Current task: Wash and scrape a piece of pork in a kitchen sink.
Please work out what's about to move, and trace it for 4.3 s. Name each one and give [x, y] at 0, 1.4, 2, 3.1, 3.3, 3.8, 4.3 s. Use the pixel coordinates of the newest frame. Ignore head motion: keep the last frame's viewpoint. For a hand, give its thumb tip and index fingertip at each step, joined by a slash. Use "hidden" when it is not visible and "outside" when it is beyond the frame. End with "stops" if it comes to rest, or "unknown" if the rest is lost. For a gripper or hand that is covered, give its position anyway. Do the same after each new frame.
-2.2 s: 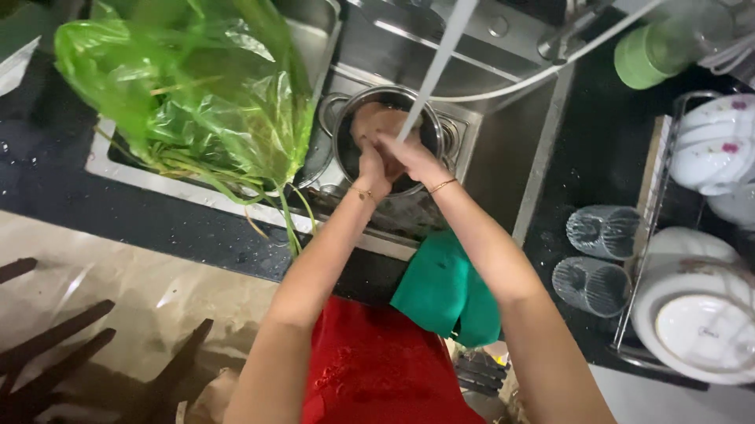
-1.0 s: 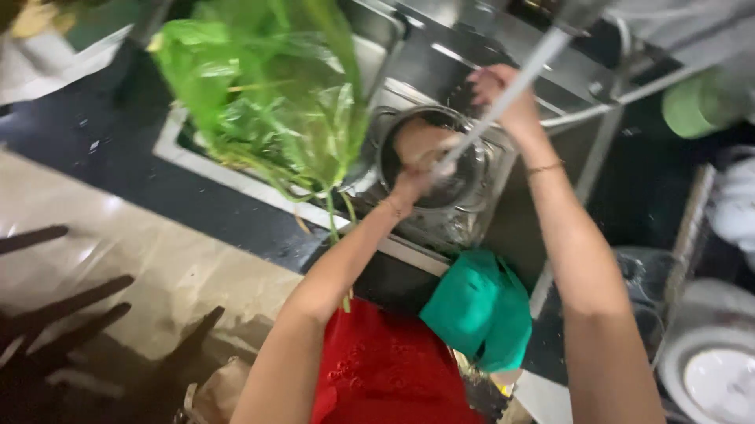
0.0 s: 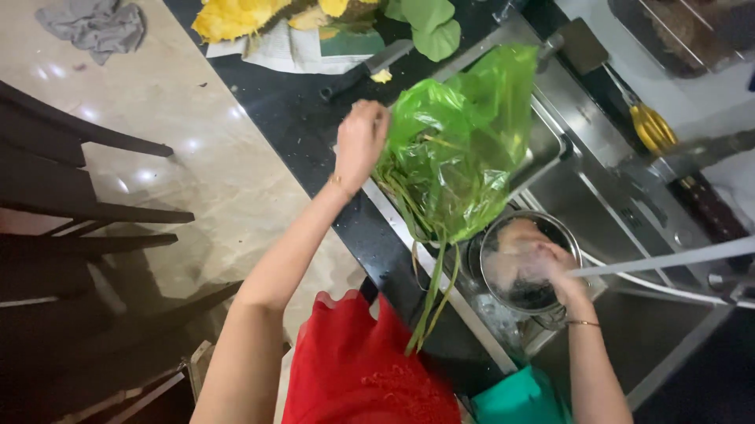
raw pork piece with skin: [525, 253] [552, 261] [552, 261] [552, 261] [552, 261] [527, 275] [545, 308]
black-handled kitchen knife: [366, 69] [397, 209] [526, 278] [542, 290] [542, 315] [592, 395] [575, 352]
left hand: [386, 119]/[382, 115] [385, 232]/[389, 231] [520, 305]/[519, 299] [527, 313]/[527, 290] [532, 327]/[534, 318] [507, 292]/[523, 284] [523, 300]/[531, 292]
right hand: [540, 246]/[531, 246] [522, 272]/[515, 264] [606, 236]/[596, 224] [530, 291]/[541, 288] [540, 321]/[548, 314] [589, 398]/[588, 378] [567, 361]/[573, 343]

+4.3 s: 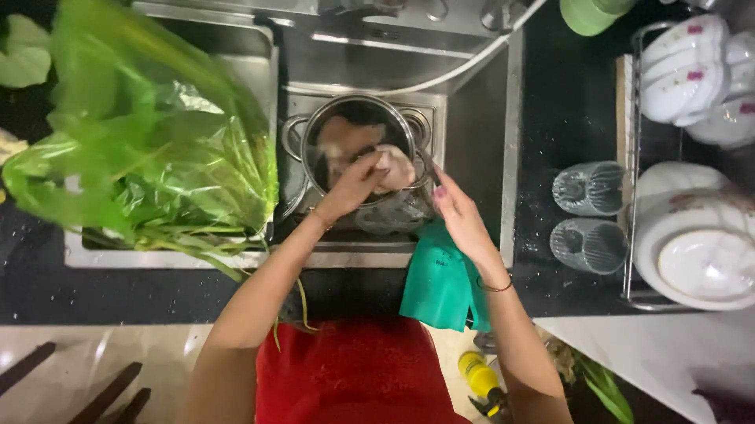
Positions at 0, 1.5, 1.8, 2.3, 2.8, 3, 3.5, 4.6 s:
raw pork piece with skin: [389, 168] [341, 191] [338, 191] [337, 188] [338, 193] [337, 194] [337, 192] [335, 200]
black-handled kitchen knife: [434, 177] [338, 167] [340, 159] [337, 183] [338, 168] [339, 162] [337, 179] [347, 186]
left hand: [382, 170]/[383, 157] [348, 176]/[349, 162] [345, 176]/[349, 158] [339, 178]/[343, 157] [343, 175]/[348, 160] [345, 177]/[348, 160] [343, 180]/[347, 172] [343, 185]/[349, 175]
right hand: [435, 190]/[431, 168] [350, 179]/[344, 154] [352, 171]/[341, 153] [343, 197]/[340, 153] [341, 182]/[340, 154] [351, 176]/[344, 154] [343, 194]/[346, 150] [352, 200]/[354, 164]

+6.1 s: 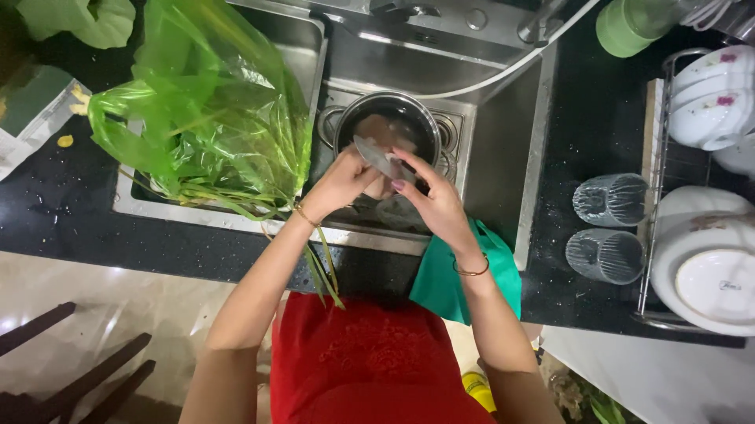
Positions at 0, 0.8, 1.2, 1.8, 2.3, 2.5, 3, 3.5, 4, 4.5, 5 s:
raw pork piece with skin: [380, 177] [387, 171] [388, 173] [387, 156] [368, 151] [374, 152] [360, 139] [373, 154] [371, 147] [367, 157] [363, 161]
black-handled kitchen knife: [389, 167] [416, 151] [402, 166] [442, 155] [471, 147] [456, 150] [378, 173] [375, 149] [383, 140] [370, 123] [389, 149]
left hand: [379, 168]/[387, 161] [381, 163]/[389, 151] [388, 162]/[396, 155] [362, 127]/[377, 119] [327, 91]/[343, 117] [324, 80]/[345, 98] [333, 74]/[359, 87] [379, 130]/[377, 106] [356, 120]/[366, 99] [359, 128]/[367, 105] [354, 132]/[362, 111]
right hand: [395, 184]/[397, 149] [419, 160]/[411, 145] [406, 181]/[406, 150] [473, 183]/[485, 177] [465, 163]/[476, 164] [439, 152]/[446, 140] [372, 180]/[383, 153] [376, 158]/[390, 143] [383, 145]/[410, 105] [377, 140]/[385, 101] [382, 131]/[380, 135]

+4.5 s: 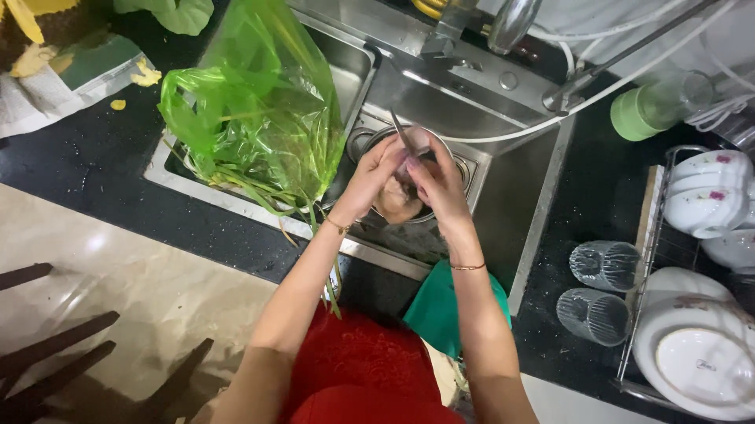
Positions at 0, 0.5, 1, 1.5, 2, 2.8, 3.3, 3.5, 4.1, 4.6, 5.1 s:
raw pork piece with skin: [401, 179] [396, 182] [400, 181] [403, 187] [399, 184] [393, 196] [389, 196] [392, 195] [389, 198] [393, 196] [389, 185]
black-handled kitchen knife: [410, 150] [426, 174] [422, 175] [422, 176] [395, 165] [411, 173] [391, 173] [404, 180] [389, 180] [394, 171] [385, 174]
left hand: [400, 152]/[409, 134] [395, 155]/[404, 138] [397, 156]/[404, 138] [401, 159]/[407, 141] [389, 153]/[398, 152] [388, 157]/[397, 149] [384, 153]/[400, 152] [385, 155]/[399, 155] [382, 155]/[397, 161] [384, 157]/[400, 162] [373, 150]/[396, 151]
right hand: [415, 165]/[427, 134] [424, 158]/[419, 161] [424, 160]/[417, 145] [424, 161]/[412, 160] [399, 182]/[415, 153] [416, 178]/[401, 169] [394, 189]/[398, 160] [407, 180]/[398, 166] [390, 195]/[394, 159] [397, 180]/[393, 163] [386, 188]/[398, 157]

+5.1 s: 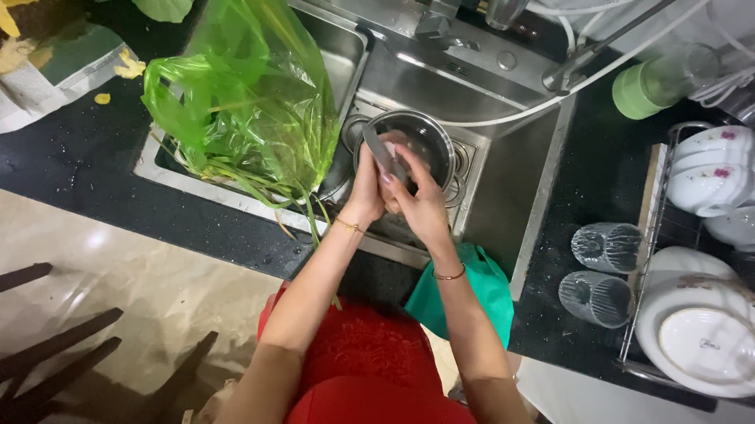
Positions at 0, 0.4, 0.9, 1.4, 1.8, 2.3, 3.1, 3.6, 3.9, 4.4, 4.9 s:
raw pork piece with skin: [390, 174] [394, 173] [391, 170] [390, 177] [388, 178] [387, 182] [393, 179] [392, 185] [399, 188] [402, 186] [404, 185]
black-handled kitchen knife: [387, 164] [391, 160] [388, 170] [390, 160] [379, 176] [389, 183] [386, 166] [390, 183] [395, 170] [402, 157] [407, 161]
left hand: [373, 139]/[397, 139] [383, 147]/[396, 142] [388, 149]/[394, 140] [384, 151]/[396, 161] [380, 149]/[380, 145] [383, 153]/[389, 145] [394, 156]/[398, 153] [389, 144]/[401, 156] [399, 147]/[409, 147] [405, 144]/[405, 147] [414, 151]/[417, 148]
right hand: [387, 178]/[400, 146] [391, 175]/[400, 147] [388, 184]/[403, 150] [393, 176]/[400, 143] [385, 191]/[397, 155] [393, 194]/[395, 156] [383, 178]/[401, 155] [390, 196]/[400, 153] [398, 185]/[408, 153] [398, 171]/[417, 154] [405, 174]/[421, 155]

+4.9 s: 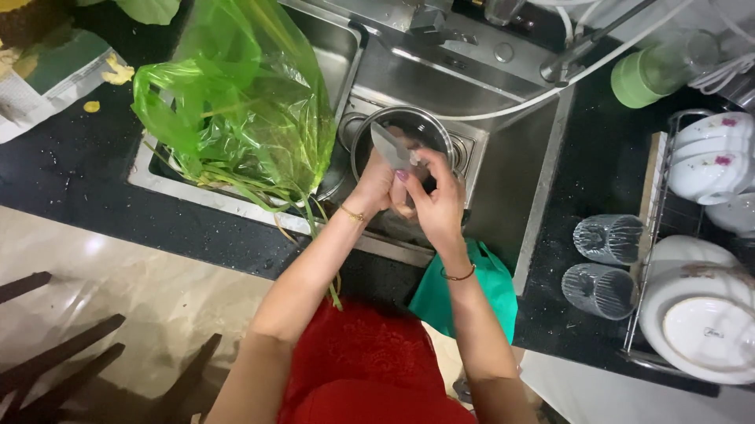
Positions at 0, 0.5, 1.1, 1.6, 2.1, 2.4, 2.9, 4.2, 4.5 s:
raw pork piece with skin: [401, 184] [400, 186] [401, 175] [397, 165] [396, 154] [397, 151] [417, 162] [431, 154] [432, 154]
black-handled kitchen knife: [402, 160] [407, 160] hidden hidden [434, 174] [445, 157] [453, 172] [466, 189] [467, 193]
left hand: [410, 149]/[413, 145] [406, 147]/[409, 146] [394, 137]/[401, 142] [375, 107]/[383, 125] [373, 98]/[379, 117] [368, 111]/[371, 123] [395, 164]/[402, 169] [448, 200]/[443, 177] [450, 208]/[437, 178]
right hand: [401, 173]/[417, 153] [406, 175]/[419, 158] [492, 169]/[506, 162] [481, 189]/[520, 178] [426, 190]/[443, 154] [416, 174]/[425, 158] [447, 177]/[444, 159] [464, 203]/[478, 163] [472, 208]/[480, 177]

